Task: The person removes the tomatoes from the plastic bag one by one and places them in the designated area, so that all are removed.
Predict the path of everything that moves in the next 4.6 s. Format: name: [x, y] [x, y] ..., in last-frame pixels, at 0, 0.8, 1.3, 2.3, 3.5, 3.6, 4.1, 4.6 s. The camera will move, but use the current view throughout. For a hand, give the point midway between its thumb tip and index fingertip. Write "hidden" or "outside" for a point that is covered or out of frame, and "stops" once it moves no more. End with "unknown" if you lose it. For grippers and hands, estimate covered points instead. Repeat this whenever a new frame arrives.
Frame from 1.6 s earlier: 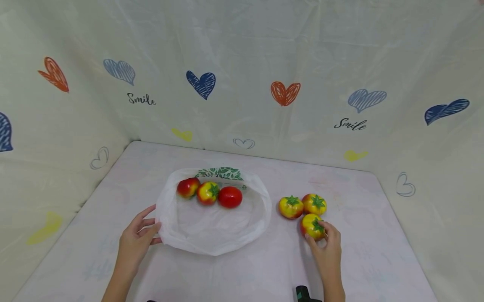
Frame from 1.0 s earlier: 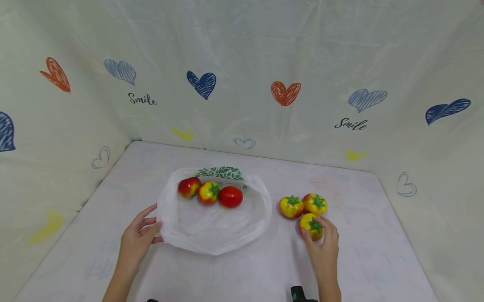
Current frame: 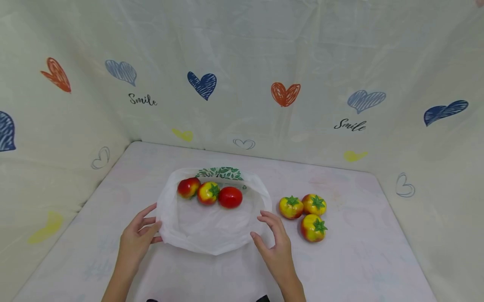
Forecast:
yellow-red tomato: [231, 197] [231, 197] [231, 197] [229, 199] [217, 217] [215, 217] [204, 220] [198, 221]
right hand: [252, 228] [229, 215] [223, 207] [225, 200] [219, 215] [218, 215] [208, 217] [198, 217]

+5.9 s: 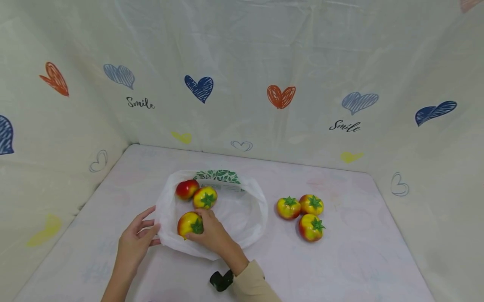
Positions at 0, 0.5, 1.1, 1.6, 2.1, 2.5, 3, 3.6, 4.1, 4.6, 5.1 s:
yellow-red tomato: [190, 225] [189, 226] [190, 225] [201, 219] [224, 219] [255, 217] [303, 216] [326, 216] [335, 221] [330, 225] [329, 223]
right hand: [185, 225] [184, 226] [184, 227] [195, 219] [220, 219] [254, 218] [303, 216] [329, 216] [338, 220] [331, 225] [330, 223]

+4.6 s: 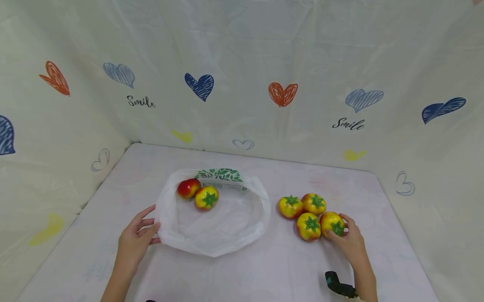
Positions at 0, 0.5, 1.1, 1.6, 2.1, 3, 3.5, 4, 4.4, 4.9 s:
white plastic bag: [213, 214] [213, 214] [214, 214] [213, 214] [213, 214] [214, 214] [212, 213] [212, 209] stops
right hand: [334, 224] [333, 223] [330, 223] [329, 221] [332, 220] [285, 224] [249, 230] [245, 231] [250, 219] [252, 213]

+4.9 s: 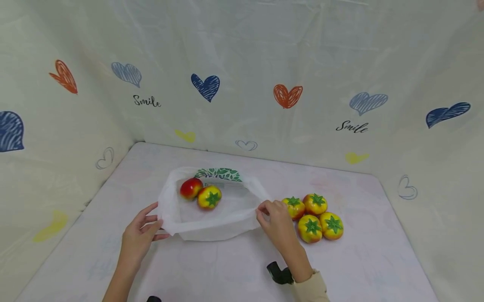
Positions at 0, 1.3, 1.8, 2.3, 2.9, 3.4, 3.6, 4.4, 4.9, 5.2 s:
yellow-red tomato: [209, 197] [209, 198] [208, 198] [208, 197] [209, 202] [214, 210] [215, 215] [230, 224] [250, 226] [265, 228]
right hand: [255, 213] [205, 201] [204, 200] [201, 198] [202, 204] [207, 212] [208, 216] [222, 226] [242, 229] [257, 231]

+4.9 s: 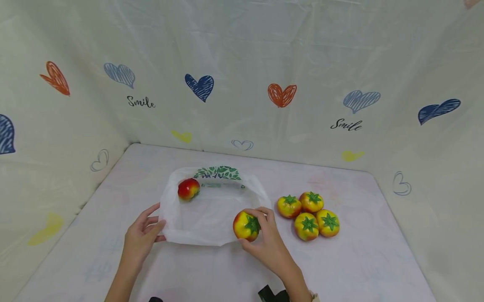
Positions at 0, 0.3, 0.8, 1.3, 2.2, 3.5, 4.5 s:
yellow-red tomato: [247, 226] [261, 227] [280, 229] [305, 232] [330, 241] stops
right hand: [239, 228] [253, 230] [274, 229] [300, 231] [328, 238] [330, 245] [322, 235]

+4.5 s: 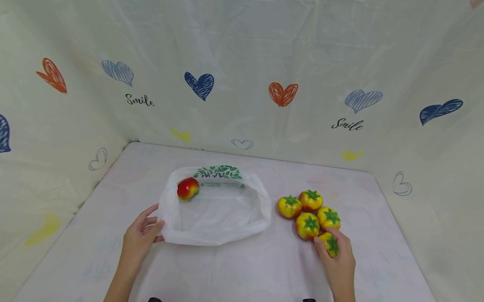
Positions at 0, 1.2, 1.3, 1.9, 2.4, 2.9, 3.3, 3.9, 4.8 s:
right hand: [322, 235] [235, 213] [229, 209] [206, 198] [198, 195] [191, 190] [187, 190] [185, 191] [190, 194]

